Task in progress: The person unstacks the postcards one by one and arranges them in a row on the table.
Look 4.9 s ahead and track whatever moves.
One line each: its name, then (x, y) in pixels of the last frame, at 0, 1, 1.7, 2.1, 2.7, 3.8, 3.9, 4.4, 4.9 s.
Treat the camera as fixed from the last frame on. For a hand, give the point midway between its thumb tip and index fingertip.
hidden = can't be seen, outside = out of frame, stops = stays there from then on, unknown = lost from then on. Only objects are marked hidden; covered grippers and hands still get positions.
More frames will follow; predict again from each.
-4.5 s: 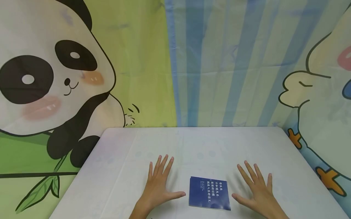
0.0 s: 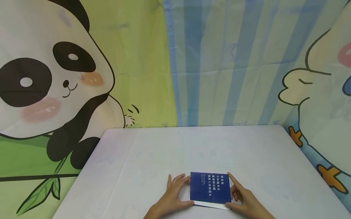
blue postcard with lines of small white text: (210, 188) (213, 180) (217, 171) (219, 169) (227, 165) (243, 167) (244, 167) (250, 167) (256, 169)
left hand: (192, 191) (195, 181) (198, 175) (201, 173) (210, 169) (224, 173) (225, 174) (231, 176) (237, 176)
right hand: (225, 189) (230, 181) (233, 176) (235, 174) (243, 172) (259, 174) (261, 174) (267, 177) (275, 179)

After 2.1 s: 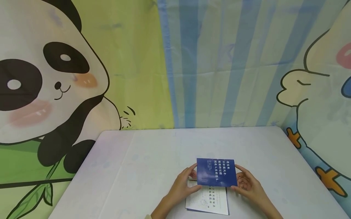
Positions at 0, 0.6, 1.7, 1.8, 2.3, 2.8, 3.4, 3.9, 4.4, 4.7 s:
blue postcard with lines of small white text: (217, 172) (225, 169) (241, 170) (242, 170) (248, 171) (254, 172) (259, 174) stops
left hand: (198, 176) (207, 173) (221, 177) (223, 177) (229, 179) (235, 180) (241, 183) stops
right hand: (233, 177) (241, 175) (258, 178) (259, 178) (266, 180) (273, 182) (279, 183) (280, 185) (281, 183) (282, 183)

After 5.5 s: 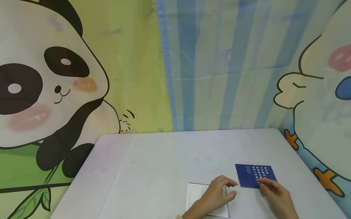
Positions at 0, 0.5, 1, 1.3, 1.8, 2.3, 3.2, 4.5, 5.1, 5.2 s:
white postcard with dark text: (207, 200) (207, 200) (207, 200) (207, 200) (206, 200) (207, 200) (208, 193) (214, 179) (219, 174) (219, 174)
left hand: (236, 191) (224, 195) (208, 194) (198, 194) (189, 202) (190, 201) (191, 195) (197, 182) (202, 178) (202, 178)
right hand: (260, 183) (247, 189) (232, 196) (227, 200) (223, 204) (224, 202) (225, 195) (230, 185) (235, 182) (235, 183)

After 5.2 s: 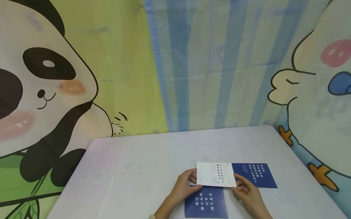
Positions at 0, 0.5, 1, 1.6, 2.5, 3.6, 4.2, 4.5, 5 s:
blue postcard with medium white characters: (206, 202) (206, 202) (206, 202) (206, 202) (206, 202) (206, 206) (204, 209) stops
left hand: (198, 180) (199, 179) (200, 180) (199, 181) (190, 192) (186, 208) stops
right hand: (233, 183) (234, 182) (234, 182) (235, 183) (227, 197) (223, 205) stops

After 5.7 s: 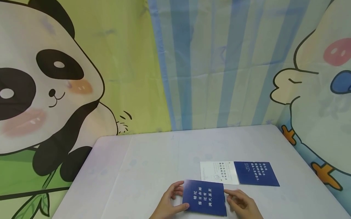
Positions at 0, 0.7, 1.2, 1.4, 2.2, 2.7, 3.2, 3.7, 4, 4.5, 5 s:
blue postcard with medium white characters: (203, 197) (199, 191) (194, 186) (191, 184) (185, 175) (183, 173) stops
left hand: (185, 193) (182, 192) (177, 189) (174, 186) (169, 180) (167, 179) stops
right hand: (224, 196) (217, 194) (210, 190) (207, 188) (200, 181) (198, 179) stops

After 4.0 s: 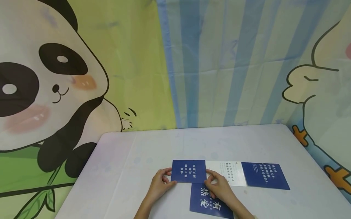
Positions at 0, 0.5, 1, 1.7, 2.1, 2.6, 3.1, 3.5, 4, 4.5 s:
blue postcard with four large white characters: (211, 200) (211, 200) (211, 200) (211, 200) (211, 200) (211, 200) (211, 200) (211, 205) stops
left hand: (172, 177) (172, 177) (172, 177) (170, 178) (171, 184) (175, 193) (185, 199) (191, 202) (192, 204) (193, 204)
right hand: (204, 177) (203, 177) (202, 179) (207, 187) (215, 192) (231, 196) (231, 203) stops

